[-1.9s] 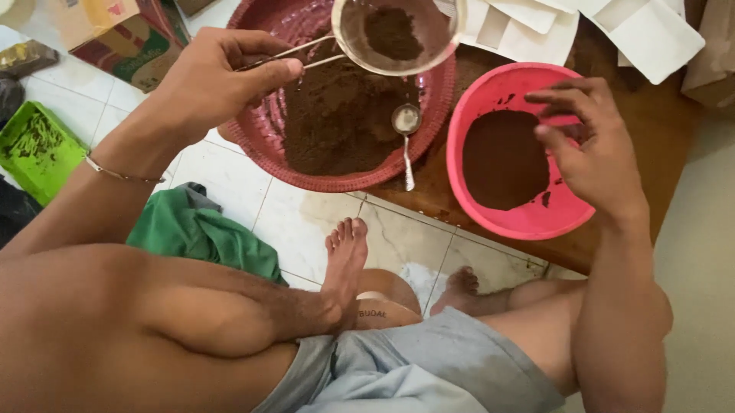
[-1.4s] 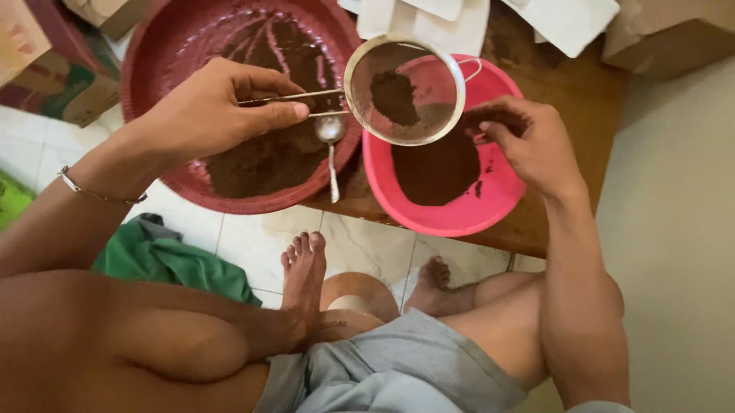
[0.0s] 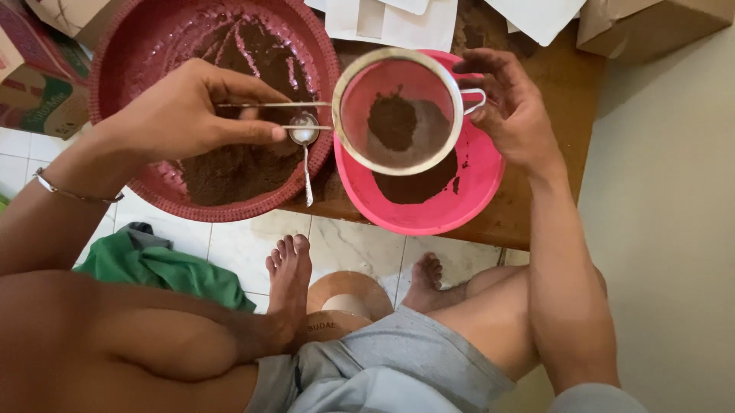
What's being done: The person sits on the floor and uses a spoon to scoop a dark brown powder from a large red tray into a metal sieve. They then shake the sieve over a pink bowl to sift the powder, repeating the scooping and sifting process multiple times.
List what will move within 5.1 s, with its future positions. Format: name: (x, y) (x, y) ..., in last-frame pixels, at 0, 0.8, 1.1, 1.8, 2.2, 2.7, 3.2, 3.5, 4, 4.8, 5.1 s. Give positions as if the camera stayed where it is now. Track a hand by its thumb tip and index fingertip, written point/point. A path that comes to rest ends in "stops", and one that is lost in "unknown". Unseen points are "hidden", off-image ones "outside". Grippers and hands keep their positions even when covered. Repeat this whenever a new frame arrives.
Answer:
metal sieve: (397, 111) (405, 93) (408, 111) (395, 107) (390, 112) (386, 96) (388, 109) (387, 102) (385, 99) (377, 90) (382, 114)
left hand: (275, 139)/(289, 112) (275, 128)/(291, 98) (269, 130)/(290, 102) (254, 133)/(269, 104) (245, 136)/(261, 108) (240, 131)/(257, 101) (236, 128)/(250, 94) (239, 127)/(253, 97) (233, 121)/(244, 92) (232, 123)/(240, 91) (232, 127)/(245, 95)
right hand: (467, 118)/(470, 56) (489, 122)/(480, 50) (487, 120)/(480, 48) (480, 131)/(465, 47) (470, 129)/(461, 46) (467, 130)/(458, 50) (473, 127)/(463, 47) (476, 124)/(467, 46) (473, 122)/(468, 39) (471, 129)/(465, 52) (468, 133)/(461, 54)

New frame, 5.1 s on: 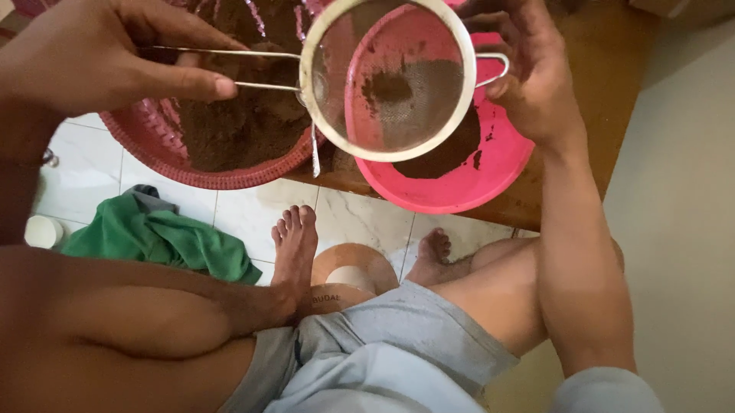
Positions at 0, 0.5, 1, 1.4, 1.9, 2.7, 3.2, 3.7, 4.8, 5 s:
metal sieve: (387, 75) (387, 53) (372, 51) (379, 71) (374, 51) (378, 58) outside outside outside outside
metal spoon: (314, 128) (314, 128) (314, 128) (314, 128) (314, 128) (314, 128) (314, 128) (314, 128) (297, 95) (272, 43)
left hand: (217, 87)/(231, 51) (219, 90)/(236, 55) (218, 84)/(227, 50) (218, 88)/(231, 53) (213, 86)/(229, 54) (210, 88)/(221, 52) (78, 5)/(88, 24) outside (62, 25)/(74, 20) (62, 31)/(72, 24)
right hand: (484, 94)/outside (486, 92)/outside (484, 92)/(475, 1) (473, 74)/(460, 4) (477, 76)/outside (479, 81)/outside (386, 130)/(368, 66) (279, 263)/(303, 215) (307, 125)/(313, 113) (287, 76)/(300, 49)

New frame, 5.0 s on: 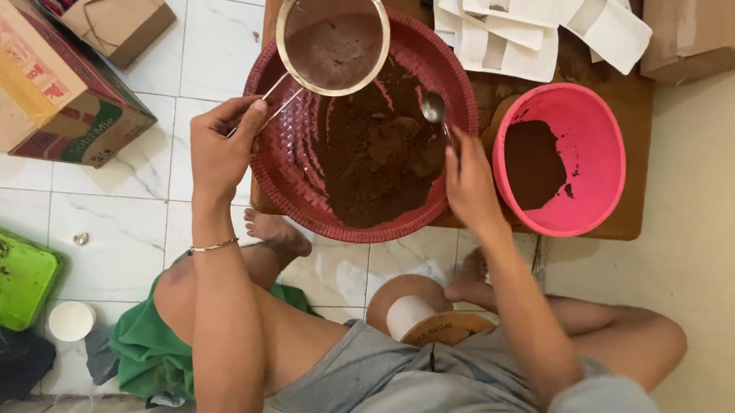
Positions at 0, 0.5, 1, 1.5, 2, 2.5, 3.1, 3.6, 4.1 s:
metal sieve: (333, 40) (330, 43) (344, 73) (347, 72) (335, 41) stops
metal spoon: (442, 124) (413, 120) (426, 81) (448, 70) (392, 82) (409, 85) (363, 156) (372, 87) (358, 158)
left hand: (260, 106)/(264, 99) (261, 109)/(267, 100) (281, 120)/(281, 117) (279, 122)/(283, 116) (268, 105)/(274, 101) (269, 104)/(275, 100) stops
right hand: (450, 148)/(451, 126) (435, 135)/(422, 126) (449, 123)/(436, 93) (464, 115)/(456, 83) (419, 111)/(400, 87) (431, 105)/(422, 83) (404, 166)/(380, 150) (386, 105)/(365, 79) (404, 170)/(374, 150)

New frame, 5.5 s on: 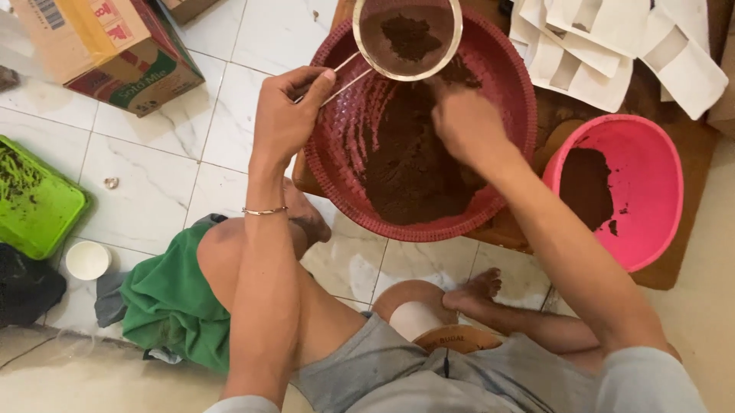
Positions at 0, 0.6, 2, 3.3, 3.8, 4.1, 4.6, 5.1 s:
metal sieve: (407, 28) (408, 28) (417, 37) (419, 40) (418, 42) (416, 42) (420, 44) (422, 46)
metal spoon: hidden (420, 111) (407, 175) (490, 205) (455, 154) (458, 150) (460, 171) (453, 178)
right hand: (442, 108)/(437, 80) (450, 136)/(442, 104) (456, 207)/(433, 173) (515, 231)/(494, 219) (458, 207)/(458, 169) (466, 203)/(463, 168) (476, 195)/(464, 185) (459, 200)/(451, 186)

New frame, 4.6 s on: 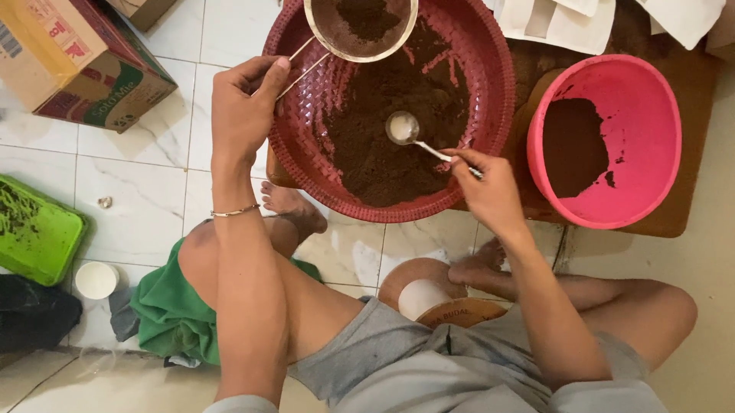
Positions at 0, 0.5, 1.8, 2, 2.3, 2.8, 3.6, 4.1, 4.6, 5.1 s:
metal sieve: (361, 14) (364, 16) (365, 18) (366, 17) (367, 15) (366, 10) (401, 85) (476, 108) (569, 133) (598, 145)
metal spoon: (423, 145) (412, 154) (454, 128) (456, 125) (455, 132) (459, 147) (455, 169) stops
left hand: (284, 66)/(289, 60) (287, 64)/(292, 61) (287, 66)/(292, 63) (288, 64)/(294, 64) (288, 64)/(294, 63) (289, 71)/(293, 72) (341, 162)/(343, 155) (423, 206)/(419, 193) (494, 213)/(476, 188) (521, 209)/(502, 183)
right hand: (456, 165)/(442, 157) (436, 174)/(428, 160) (487, 153)/(473, 137) (487, 146)/(475, 138) (480, 150)/(471, 143) (480, 177)/(471, 164) (530, 197)/(526, 116) (606, 126)/(604, 99) (641, 113)/(656, 77) (688, 112)/(681, 70)

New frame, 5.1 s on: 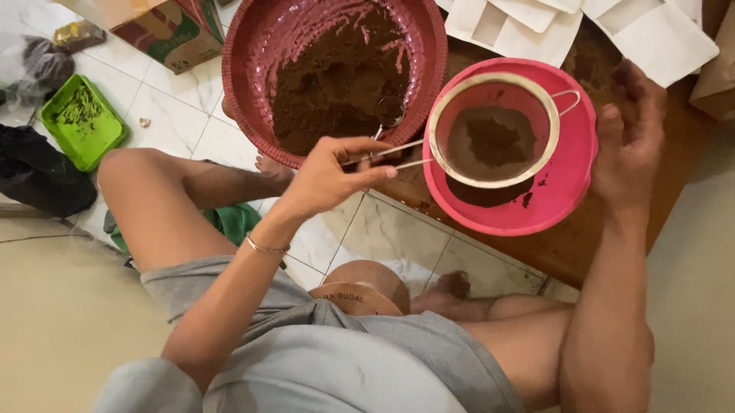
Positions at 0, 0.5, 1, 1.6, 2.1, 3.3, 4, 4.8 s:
metal sieve: (494, 130) (512, 112) (509, 112) (504, 108) (499, 130) (497, 122) (503, 111) (508, 123)
left hand: (393, 176)/(394, 152) (397, 142)/(400, 119) (392, 144)/(399, 122) (385, 138)/(392, 116) (380, 151)/(390, 129) (377, 145)/(384, 126) (388, 146)/(394, 129) (386, 147)/(393, 124)
right hand: (606, 109)/(621, 66) (612, 122)/(640, 61) (604, 129)/(628, 64) (595, 131)/(625, 60) (576, 136)/(619, 62) (582, 139)/(614, 51) (586, 139)/(617, 47) (603, 134)/(630, 48)

